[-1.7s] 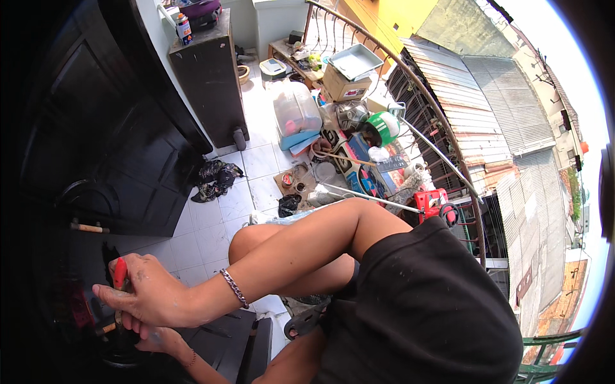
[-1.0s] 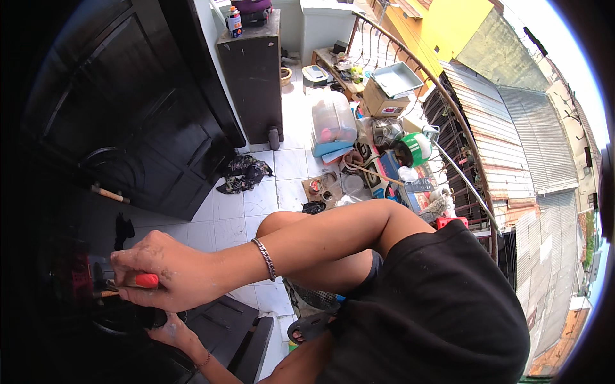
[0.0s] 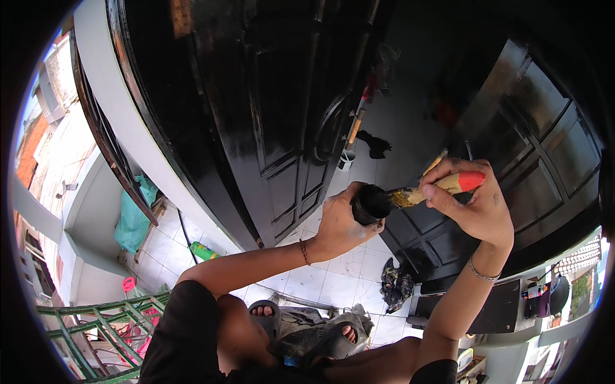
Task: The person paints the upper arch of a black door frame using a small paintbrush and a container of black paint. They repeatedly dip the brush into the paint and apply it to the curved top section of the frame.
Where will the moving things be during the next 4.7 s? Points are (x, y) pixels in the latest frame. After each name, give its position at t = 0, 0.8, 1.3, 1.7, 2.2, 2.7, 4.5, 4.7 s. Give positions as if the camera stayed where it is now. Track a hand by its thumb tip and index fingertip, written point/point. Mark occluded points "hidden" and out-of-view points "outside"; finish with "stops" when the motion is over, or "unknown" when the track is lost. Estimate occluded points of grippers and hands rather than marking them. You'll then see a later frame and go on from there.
wooden paintbrush with red tip: (426, 192) (421, 188) (412, 180) (440, 168) (406, 189) (385, 193) (412, 178) (409, 177)
small black paint cup: (370, 205) (354, 191) (359, 204) (363, 211) (361, 210) (361, 210) (356, 195) (352, 193)
left hand: (383, 222)/(371, 193) (373, 205)/(357, 182) (371, 222)/(361, 188) (373, 227)/(363, 195) (376, 225)/(362, 197) (375, 229)/(361, 196) (372, 207)/(354, 180) (368, 205)/(351, 180)
right hand: (423, 189)/(426, 184) (433, 181)/(438, 185) (422, 150)/(424, 164) (454, 145)/(455, 155) (406, 180)/(412, 178) (376, 196)/(385, 188) (422, 165)/(423, 165) (419, 161)/(418, 164)

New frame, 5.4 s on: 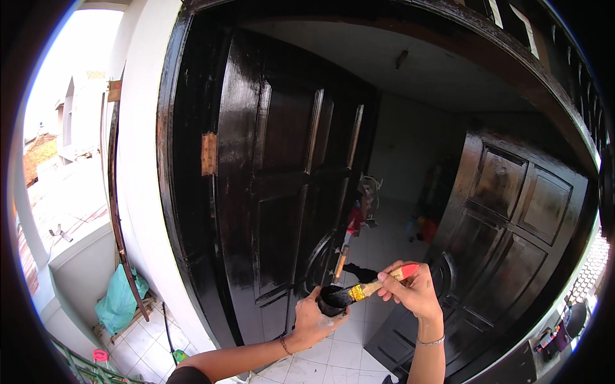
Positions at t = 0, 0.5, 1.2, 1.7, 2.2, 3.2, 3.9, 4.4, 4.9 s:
wooden paintbrush with red tip: (372, 287) (375, 284) (376, 276) (382, 276) (396, 253) (434, 200) (447, 67) (443, 68) (448, 72)
small black paint cup: (332, 301) (333, 299) (332, 295) (335, 294) (340, 263) (358, 230) (337, 288) (332, 291) (330, 293)
left hand: (348, 309)/(332, 294) (348, 307)/(332, 290) (347, 304)/(331, 288) (351, 304)/(336, 287) (358, 273)/(342, 258) (379, 241)/(364, 230) (357, 294)/(345, 287) (354, 298)/(341, 288) (351, 300)/(341, 292)
right hand: (381, 274)/(381, 278) (385, 270)/(385, 274) (387, 261)/(387, 269) (395, 257)/(395, 267) (419, 232)/(407, 249) (445, 200)/(441, 195) (447, 73)/(451, 66) (446, 75)/(450, 70) (451, 79)/(453, 74)

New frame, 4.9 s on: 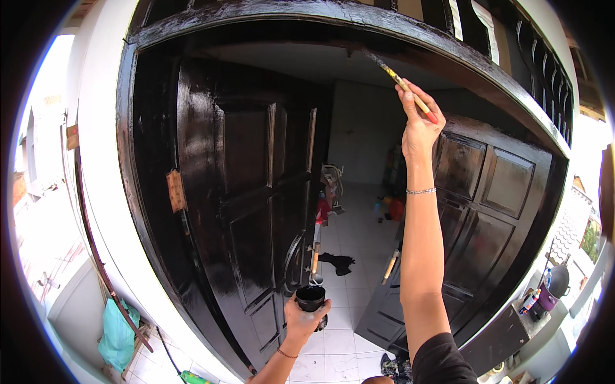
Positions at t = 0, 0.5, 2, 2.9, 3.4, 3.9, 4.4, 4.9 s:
wooden paintbrush with red tip: (401, 84) (438, 120) (368, 89) (366, 91) (367, 95) (386, 95) (356, 79) (369, 78)
small black paint cup: (310, 299) (305, 295) (287, 294) (285, 293) (282, 293) (281, 293) stops
left hand: (331, 302)/(319, 296) (325, 299)/(314, 294) (307, 296)/(298, 292) (304, 294)/(292, 291) (301, 293)/(290, 289) stops
right hand: (404, 91)/(407, 84) (444, 128)/(445, 118) (358, 101)/(376, 86) (362, 101)/(371, 84) (361, 101)/(378, 87) (384, 101)/(393, 89) (351, 86)/(362, 74) (367, 88)/(373, 73)

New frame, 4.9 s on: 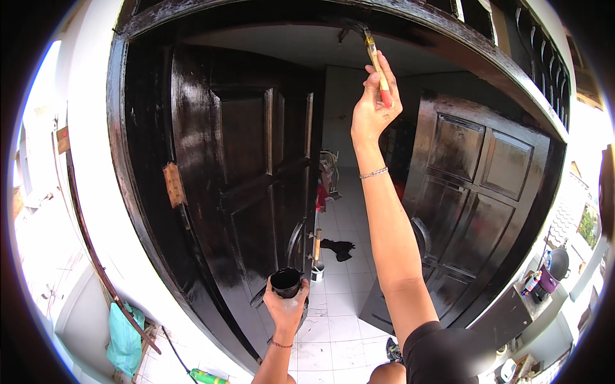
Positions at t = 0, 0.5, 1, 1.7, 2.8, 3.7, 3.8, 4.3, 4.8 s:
wooden paintbrush with red tip: (375, 60) (308, 59) (408, 83) (328, 59) (357, 67) (316, 69) (334, 64) (357, 55) (376, 65)
right hand: (373, 69)/(378, 55) (300, 68)/(313, 48) (410, 91)/(416, 80) (320, 66)/(335, 49) (353, 73)/(363, 61) (313, 83)/(317, 69) (332, 74)/(335, 63) (357, 64)/(356, 56) (371, 70)/(371, 61)

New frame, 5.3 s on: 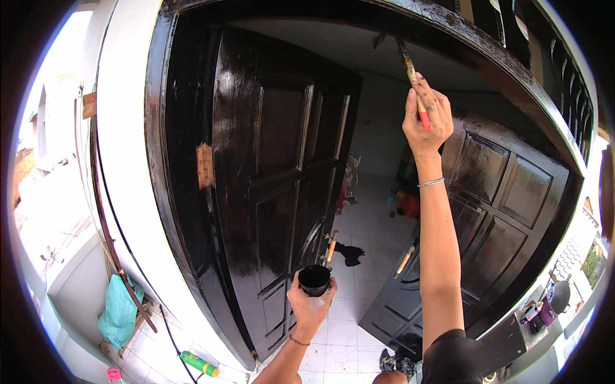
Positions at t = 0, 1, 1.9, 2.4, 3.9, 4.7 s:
wooden paintbrush with red tip: (413, 82) (451, 91) (488, 115) (464, 96) (489, 121) (393, 260)
small black paint cup: (314, 280) (312, 281) (313, 281) (310, 282) (302, 282) (332, 293)
left hand: (334, 280)/(320, 274) (332, 281)/(319, 274) (333, 281)/(320, 276) (331, 283)/(318, 278) (325, 281)/(312, 277) (350, 298)/(335, 287)
right hand: (410, 88)/(413, 80) (445, 96)/(452, 85) (484, 118)/(489, 110) (463, 104)/(466, 94) (490, 124)/(488, 115) (407, 245)/(402, 247)

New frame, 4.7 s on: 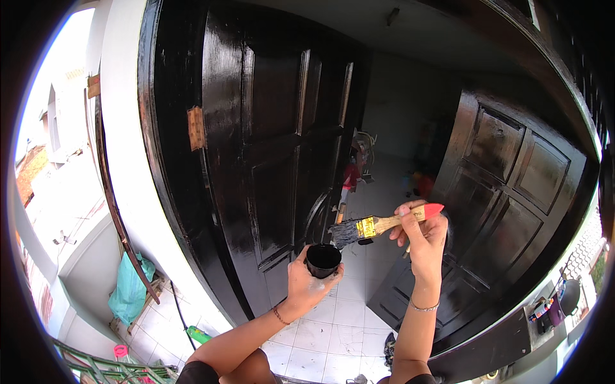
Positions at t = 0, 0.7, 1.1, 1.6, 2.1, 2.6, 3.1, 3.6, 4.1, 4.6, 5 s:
wooden paintbrush with red tip: (386, 224) (380, 245) (353, 241) (378, 239) (366, 266) (360, 250) (371, 247) (372, 239) (350, 253) (342, 256) (347, 253)
small black paint cup: (323, 261) (318, 264) (313, 255) (310, 257) (306, 257) (313, 260) (313, 261) (324, 268) (326, 270) (330, 273) (324, 271)
left hand: (342, 268)/(327, 254) (337, 272)/(322, 258) (334, 262)/(320, 253) (329, 264)/(315, 253) (326, 262)/(312, 253) (330, 266)/(314, 253) (331, 268)/(314, 255) (337, 275)/(322, 260) stops
right hand: (401, 207)/(397, 210) (391, 233)/(387, 235) (369, 233)/(363, 231) (388, 245)/(386, 239) (386, 281)/(381, 280) (376, 238)/(374, 240) (384, 231)/(387, 235) (385, 225)/(391, 222) (352, 243)/(362, 240) (336, 251)/(347, 247) (351, 237)/(361, 236)

